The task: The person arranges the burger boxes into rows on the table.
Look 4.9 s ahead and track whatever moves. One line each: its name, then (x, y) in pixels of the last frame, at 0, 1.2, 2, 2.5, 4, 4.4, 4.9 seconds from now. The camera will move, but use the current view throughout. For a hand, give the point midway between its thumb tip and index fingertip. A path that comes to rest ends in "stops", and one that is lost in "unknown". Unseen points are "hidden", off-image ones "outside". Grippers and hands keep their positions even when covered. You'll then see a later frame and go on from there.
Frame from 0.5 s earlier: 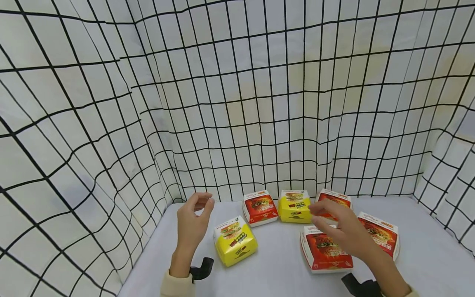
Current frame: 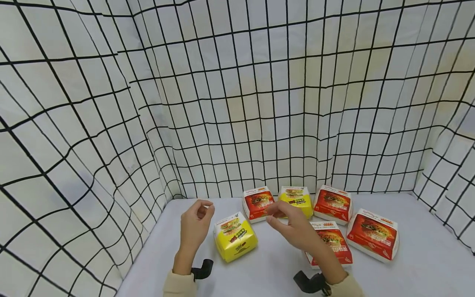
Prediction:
yellow burger box: (235, 237) (235, 237) (234, 238) (233, 243) (240, 244) stops
left hand: (205, 205) (207, 226) (210, 227) (215, 230) (222, 235) stops
right hand: (257, 214) (242, 234) (239, 239) (242, 241) (245, 231) (247, 233) (250, 237)

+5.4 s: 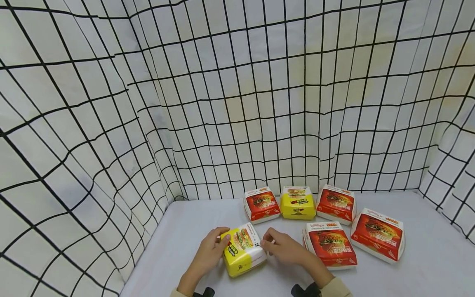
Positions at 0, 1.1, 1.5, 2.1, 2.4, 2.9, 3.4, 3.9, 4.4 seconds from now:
left hand: (222, 231) (221, 233) (222, 232) (224, 232) (222, 231) (230, 243) (230, 242) (225, 240) (221, 238)
right hand: (252, 241) (248, 234) (248, 235) (248, 236) (251, 231) (248, 230) (248, 234) (250, 238) (250, 238)

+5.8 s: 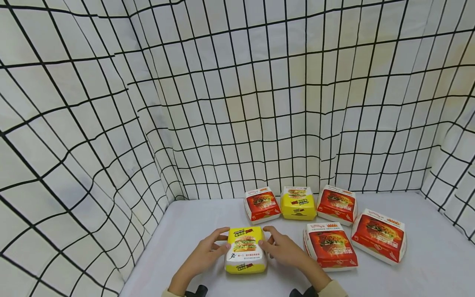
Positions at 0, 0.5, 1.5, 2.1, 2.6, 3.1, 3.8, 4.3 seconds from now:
left hand: (223, 235) (224, 234) (224, 234) (223, 234) (221, 229) (221, 213) (237, 198) (243, 203)
right hand: (250, 235) (251, 235) (252, 235) (252, 235) (254, 231) (257, 211) (256, 192) (256, 195)

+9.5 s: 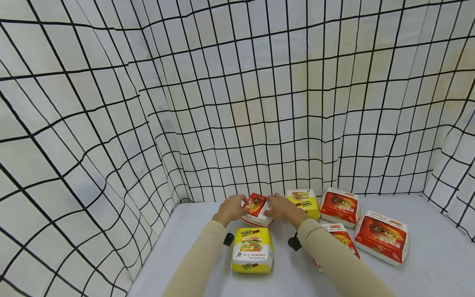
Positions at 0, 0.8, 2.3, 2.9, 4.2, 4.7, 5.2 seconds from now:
left hand: (240, 208) (241, 206) (241, 206) (241, 206) (231, 226) (233, 230) (230, 223)
right hand: (256, 206) (256, 206) (258, 208) (258, 207) (258, 231) (257, 235) (262, 233)

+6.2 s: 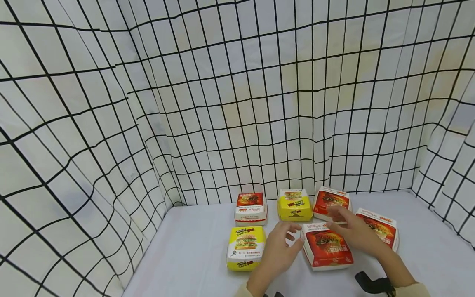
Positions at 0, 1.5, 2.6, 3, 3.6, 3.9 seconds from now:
left hand: (292, 232) (299, 242) (294, 241) (294, 241) (295, 240) (298, 240)
right hand: (315, 215) (307, 229) (311, 230) stops

